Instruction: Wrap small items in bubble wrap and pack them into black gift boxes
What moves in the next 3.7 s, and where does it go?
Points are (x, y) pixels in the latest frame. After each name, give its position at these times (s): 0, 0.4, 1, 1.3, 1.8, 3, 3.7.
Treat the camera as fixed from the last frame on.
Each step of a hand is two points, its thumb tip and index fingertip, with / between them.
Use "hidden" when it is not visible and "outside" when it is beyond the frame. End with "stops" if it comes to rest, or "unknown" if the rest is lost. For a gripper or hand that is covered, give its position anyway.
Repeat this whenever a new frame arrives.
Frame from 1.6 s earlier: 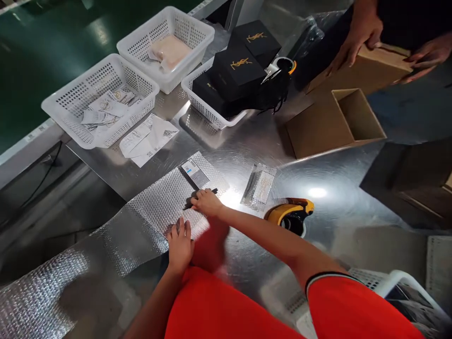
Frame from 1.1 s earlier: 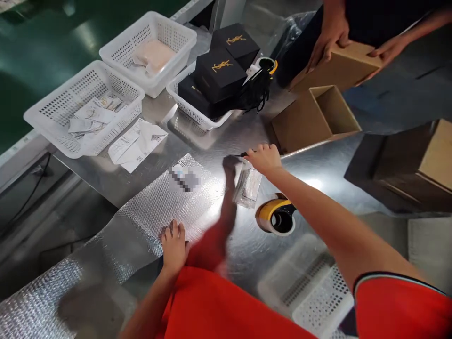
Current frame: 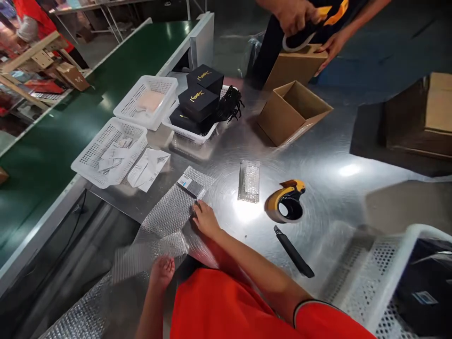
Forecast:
long bubble wrap sheet: (152, 247) (158, 231) (176, 218) (176, 217) (176, 215) (172, 218) (172, 221)
left hand: (163, 250)/(166, 257) (174, 237)/(175, 231) (178, 201)/(183, 192) (178, 202)/(182, 192) (182, 198)/(186, 191) (187, 186)/(195, 181) (186, 188)/(193, 183)
right hand: (195, 218)/(194, 206) (193, 197)/(194, 183) (196, 195)/(194, 185) (196, 194)/(194, 184) (196, 187)/(197, 179) (194, 188)/(192, 183) (194, 184)/(194, 183)

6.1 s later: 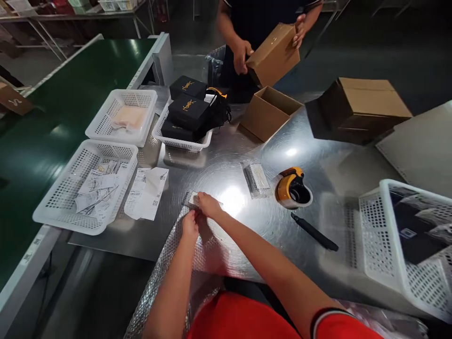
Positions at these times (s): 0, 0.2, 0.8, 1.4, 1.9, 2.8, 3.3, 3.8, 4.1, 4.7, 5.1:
black utility knife: (314, 233) (314, 233) (314, 233) (314, 233) (314, 233) (233, 235) (185, 225) (257, 251) (316, 259) (313, 239) (313, 239)
small dark box with white label: (196, 202) (198, 201) (193, 212) (193, 212) (190, 212) (196, 216) (196, 216) (196, 216) (196, 216) (190, 213) (203, 206)
long bubble wrap sheet: (182, 264) (178, 267) (168, 280) (170, 282) (170, 288) (184, 285) (165, 304) (178, 296) (183, 295) (152, 301) hidden
left hand: (196, 209)/(198, 208) (199, 246)/(198, 234) (194, 251)/(194, 240) (195, 276)/(197, 259) (189, 242)/(190, 233) (185, 242)/(182, 226) (183, 245)/(183, 226) (184, 244)/(181, 227) (175, 254)/(175, 238) (193, 213)/(194, 214) unknown
right hand: (202, 206)/(198, 198) (199, 209)/(201, 197) (198, 214)/(196, 211) (198, 216)/(193, 211) (194, 220)/(192, 210) (242, 242)/(235, 234) (194, 231)/(191, 227) (273, 261)/(264, 258) (273, 242)/(273, 230) (203, 223)/(195, 211) (207, 216)/(209, 207)

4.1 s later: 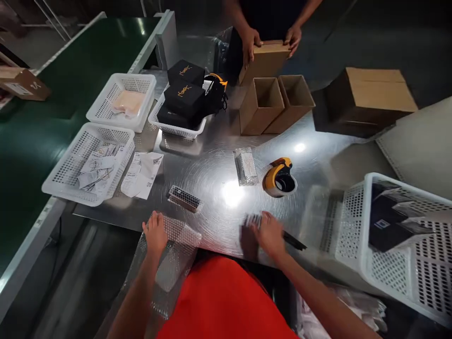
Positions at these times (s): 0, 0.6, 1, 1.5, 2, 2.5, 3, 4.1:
black utility knife: (291, 240) (292, 223) stops
small dark box with white label: (185, 199) (181, 194) (192, 188) (229, 203) (231, 207) (213, 205) (223, 210) (228, 237)
long bubble wrap sheet: (168, 259) (142, 260) hidden hidden hidden hidden hidden hidden
yellow tape dispenser: (279, 179) (279, 179) (279, 179) (279, 179) (279, 179) (281, 178) (299, 202) (264, 244)
left hand: (165, 227)/(166, 214) (184, 194)/(185, 196) unknown
right hand: (253, 223)/(255, 213) (191, 203)/(186, 193) (195, 196)/(198, 189) (238, 207)/(238, 199) (237, 215)/(237, 208) (273, 183)/(279, 183) (334, 205)/(323, 212) (301, 253)/(291, 254)

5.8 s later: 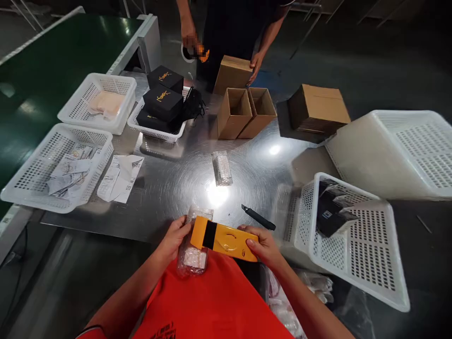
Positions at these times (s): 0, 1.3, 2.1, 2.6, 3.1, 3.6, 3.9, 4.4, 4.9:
small dark box with white label: (196, 241) (193, 238) (185, 243) (185, 242) (185, 240) (178, 241) (183, 236) (178, 230) (192, 218)
yellow tape dispenser: (225, 239) (236, 236) (239, 234) (231, 232) (230, 236) (235, 236) (235, 235) (236, 231) (256, 202)
left hand: (199, 220)/(199, 219) (193, 215)/(198, 222) (169, 214)/(195, 216) unknown
right hand: (247, 239)/(249, 246) (249, 232)/(244, 234) (248, 229)/(248, 231) (236, 225)/(236, 228) (231, 229)/(236, 233) (238, 230)/(245, 231) (238, 229)/(242, 231) (237, 227)/(250, 231) (248, 202)/(259, 211)

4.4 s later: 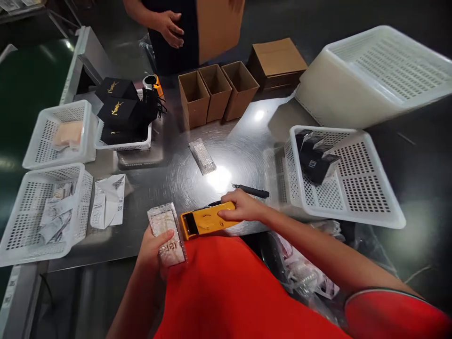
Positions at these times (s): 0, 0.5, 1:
small dark box with white label: (167, 235) (176, 219) (186, 203)
yellow tape dispenser: (209, 220) (225, 184) (261, 158)
right hand: (220, 213)/(234, 211) (228, 184)/(239, 189) (243, 168)/(245, 161)

